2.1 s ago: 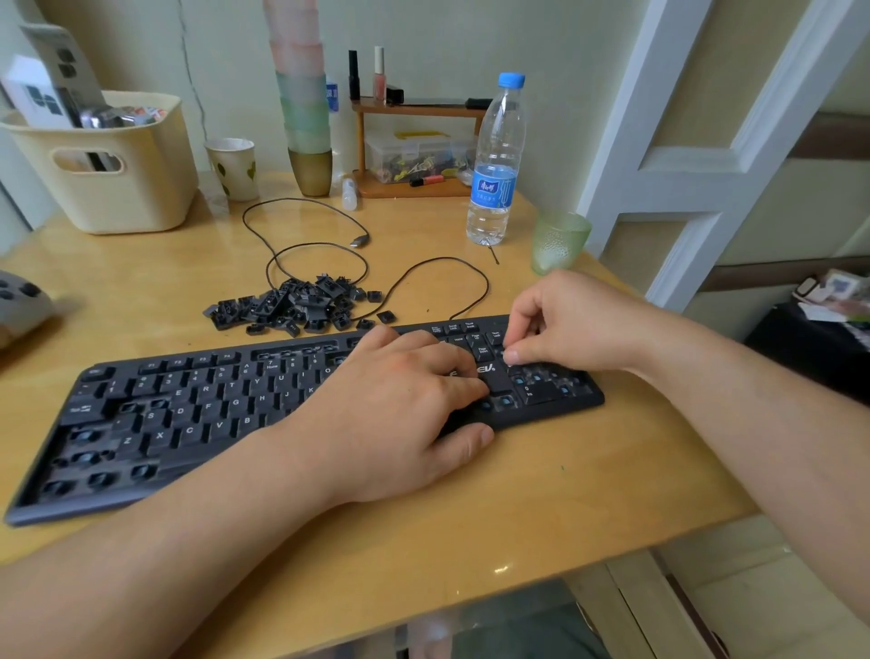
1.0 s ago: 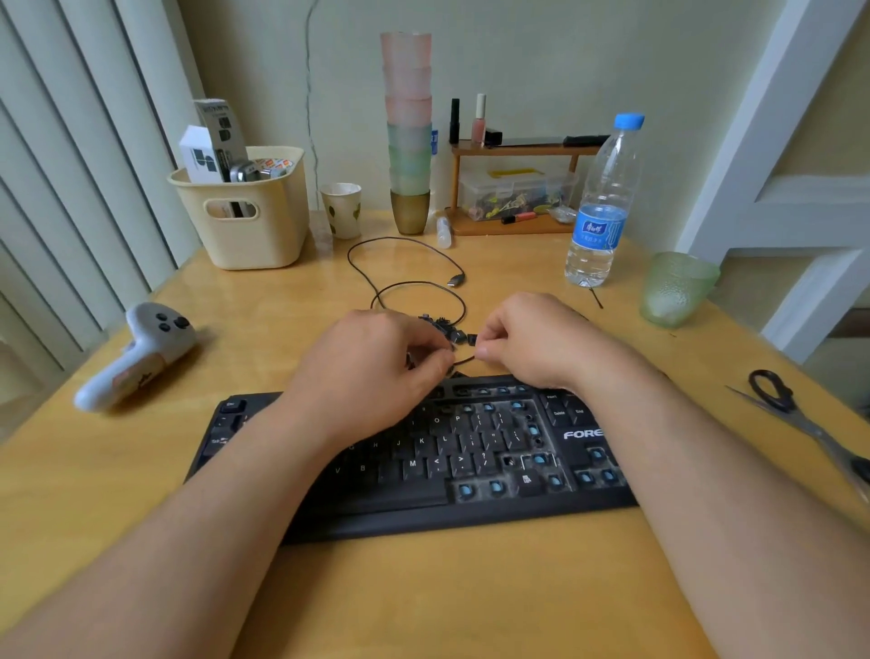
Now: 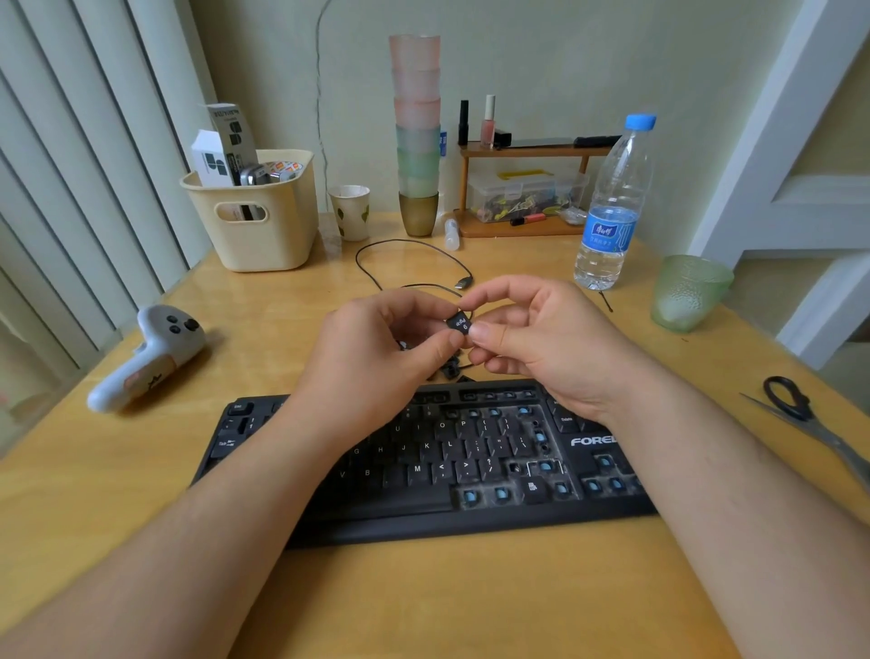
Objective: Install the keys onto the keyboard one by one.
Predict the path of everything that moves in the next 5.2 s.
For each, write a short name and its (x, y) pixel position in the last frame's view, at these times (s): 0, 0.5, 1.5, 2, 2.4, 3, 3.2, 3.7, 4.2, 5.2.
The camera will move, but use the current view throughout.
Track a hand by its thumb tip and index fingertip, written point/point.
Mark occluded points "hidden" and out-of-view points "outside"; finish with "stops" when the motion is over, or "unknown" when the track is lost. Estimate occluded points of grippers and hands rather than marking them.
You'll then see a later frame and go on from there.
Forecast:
small black keycap: (459, 322) (464, 324) (465, 337) (703, 388) (692, 415) (687, 416) (683, 417) hidden hidden hidden
left hand: (460, 337)/(453, 315) (450, 323)/(446, 327) (451, 326)/(453, 336) (620, 489)/(613, 438) (632, 510)/(613, 469) (638, 513)/(617, 470) (641, 513)/(616, 471) (640, 513)/(619, 469) (619, 480)/(607, 447) (487, 352)/(474, 326)
right hand: (470, 334)/(462, 310) (474, 327)/(449, 304) (464, 340)/(456, 339) (693, 395)/(689, 382) (667, 421)/(665, 405) (668, 423)/(679, 419) (668, 418)/(682, 421) (728, 415)/(672, 407) (662, 378)/(628, 396) (486, 338)/(464, 318)

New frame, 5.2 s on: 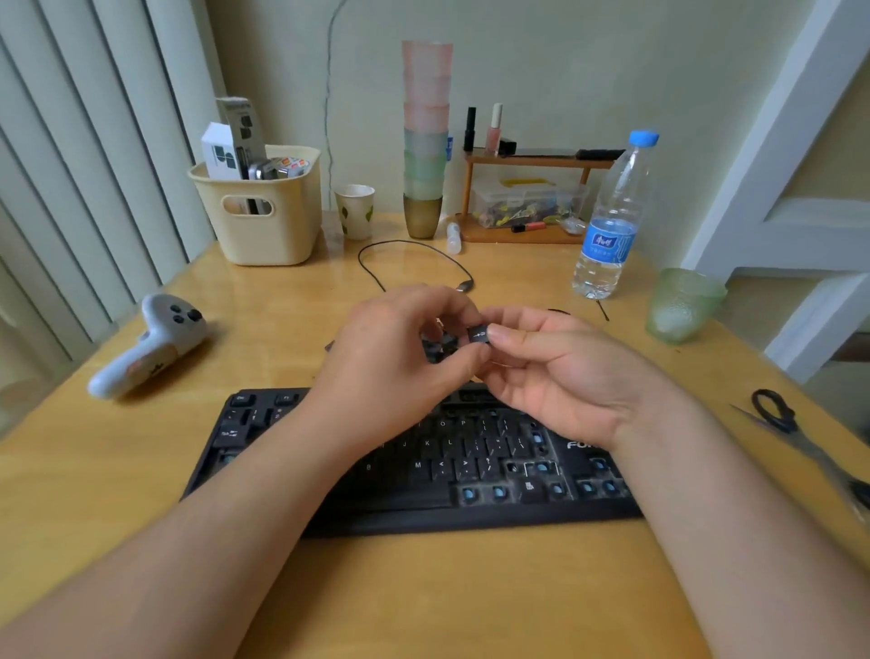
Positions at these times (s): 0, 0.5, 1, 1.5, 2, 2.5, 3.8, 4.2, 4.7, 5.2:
small black keycap: (477, 333) (483, 332) (484, 341) (477, 345) (604, 335) (655, 418) hidden hidden hidden hidden
left hand: (490, 353)/(479, 328) (485, 355)/(477, 332) (490, 361)/(477, 336) (483, 369)/(469, 340) (554, 419)/(552, 394) (584, 465)/(583, 447) (588, 471)/(583, 458) (586, 463)/(581, 451) (387, 333)/(394, 337) (418, 343)/(423, 346)
right hand: (489, 341)/(467, 320) (491, 336)/(479, 320) (487, 330)/(483, 331) (485, 363)/(475, 335) (603, 354)/(597, 339) (652, 428)/(642, 416) (727, 411)/(648, 391) (714, 420)/(632, 418) (479, 339)/(469, 327) (462, 351)/(466, 338)

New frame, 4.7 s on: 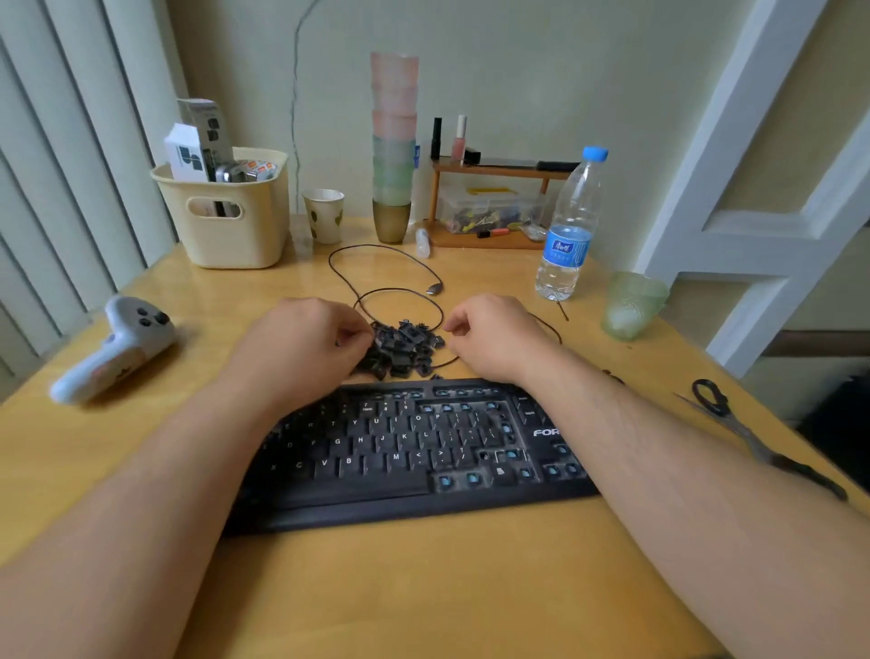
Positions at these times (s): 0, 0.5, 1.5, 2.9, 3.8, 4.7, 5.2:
small black keycap: hidden hidden (460, 351) (544, 428) (548, 417) (544, 424) (534, 410)
left hand: (365, 332)/(371, 337) (395, 342)/(400, 344) (453, 337)/(451, 362) (529, 430)/(534, 411) (524, 443)/(530, 388) (525, 431)/(537, 399) (523, 430)/(528, 382)
right hand: (452, 338)/(442, 326) (435, 349)/(440, 337) (465, 362)/(456, 345) (531, 460)/(526, 417) (531, 452)/(541, 412) (521, 454)/(529, 408) (539, 416)/(515, 376)

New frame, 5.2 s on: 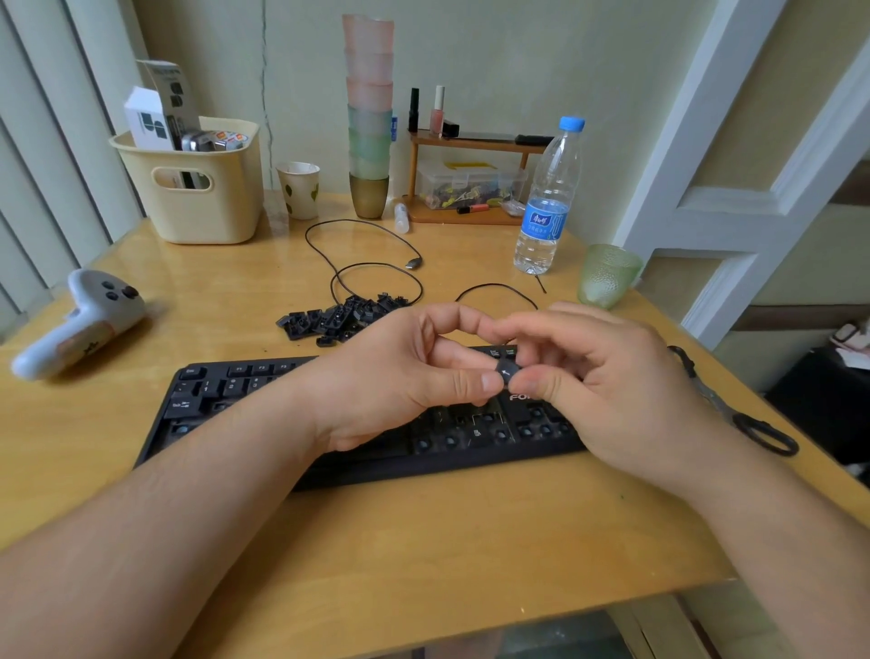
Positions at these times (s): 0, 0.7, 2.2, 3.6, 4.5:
small black keycap: (507, 370) (558, 395) hidden hidden hidden
left hand: (496, 388)/(501, 344) (498, 418)/(509, 388) (514, 450)/(537, 417) (353, 315)/(363, 313) (406, 280)/(401, 251)
right hand: (512, 376)/(488, 336) (559, 404)/(544, 383) (556, 469)/(523, 435) (387, 341)/(399, 340) (411, 272)/(404, 248)

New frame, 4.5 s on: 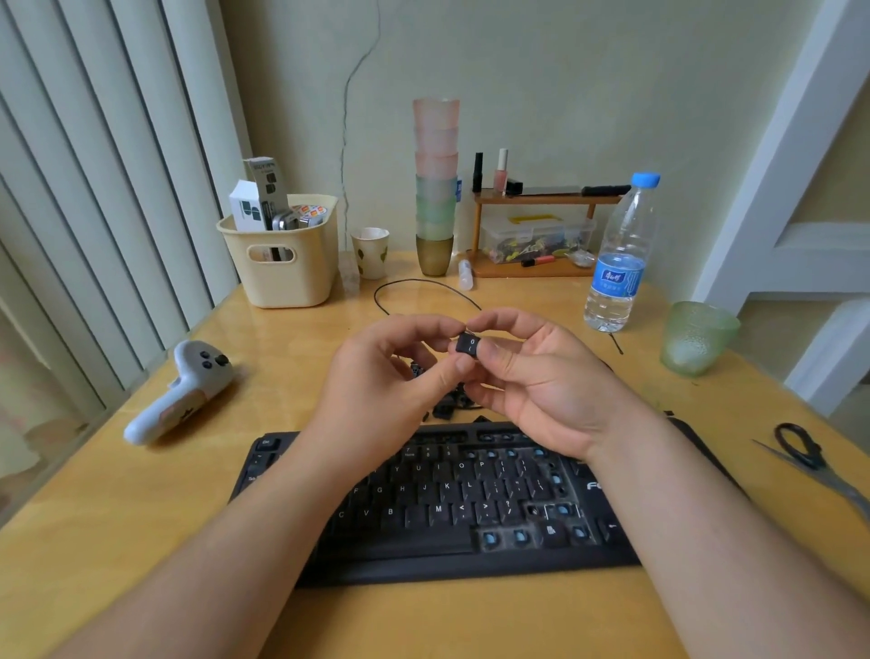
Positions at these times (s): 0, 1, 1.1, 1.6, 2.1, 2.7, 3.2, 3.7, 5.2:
small black keycap: (466, 345) (465, 356) (464, 357) (468, 355) (455, 376) (468, 437) (467, 445) (467, 453) (470, 398)
left hand: (471, 361)/(466, 332) (466, 369)/(463, 341) (459, 364)/(467, 336) (467, 371)/(462, 349) (436, 381)/(448, 367) (413, 370)/(436, 350) (415, 381)/(448, 365) (433, 395)/(452, 388) (464, 405)/(464, 394)
right hand: (476, 353)/(469, 329) (476, 363)/(468, 346) (473, 363)/(470, 345) (467, 362)/(469, 342) (457, 385)/(456, 377) (464, 444)/(467, 443) (465, 450)/(465, 444) (482, 451)/(464, 446) (476, 395)/(477, 403)

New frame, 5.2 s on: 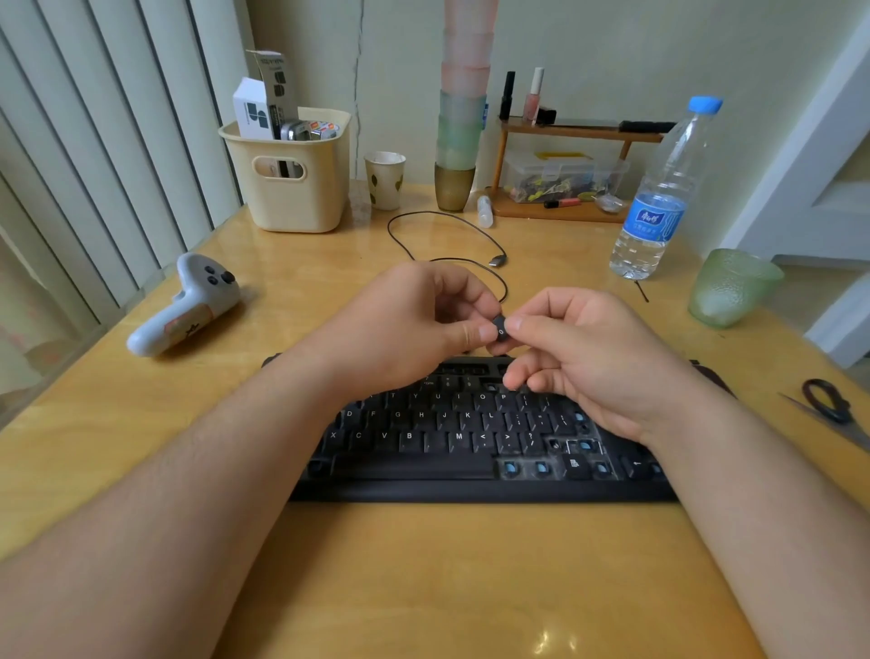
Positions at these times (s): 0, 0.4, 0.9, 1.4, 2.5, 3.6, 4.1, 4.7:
small black keycap: (499, 327) (495, 345) (500, 368) (488, 377) hidden hidden hidden hidden
wide black keycap: hidden hidden hidden hidden hidden (472, 329) (466, 328) (469, 305)
left hand: (492, 334)/(493, 322) (490, 337)/(480, 315) (459, 322)/(469, 303) (465, 359)/(490, 362) (407, 309)/(446, 318) (413, 302)/(436, 306) (418, 309)/(441, 311) (454, 296)/(473, 290)
right hand: (505, 325)/(506, 333) (498, 355)/(490, 336) (494, 381)/(498, 367) (488, 393)/(495, 383) (486, 388)/(506, 371) (483, 337)/(479, 319) (467, 336)/(467, 325) (474, 326)/(456, 293)

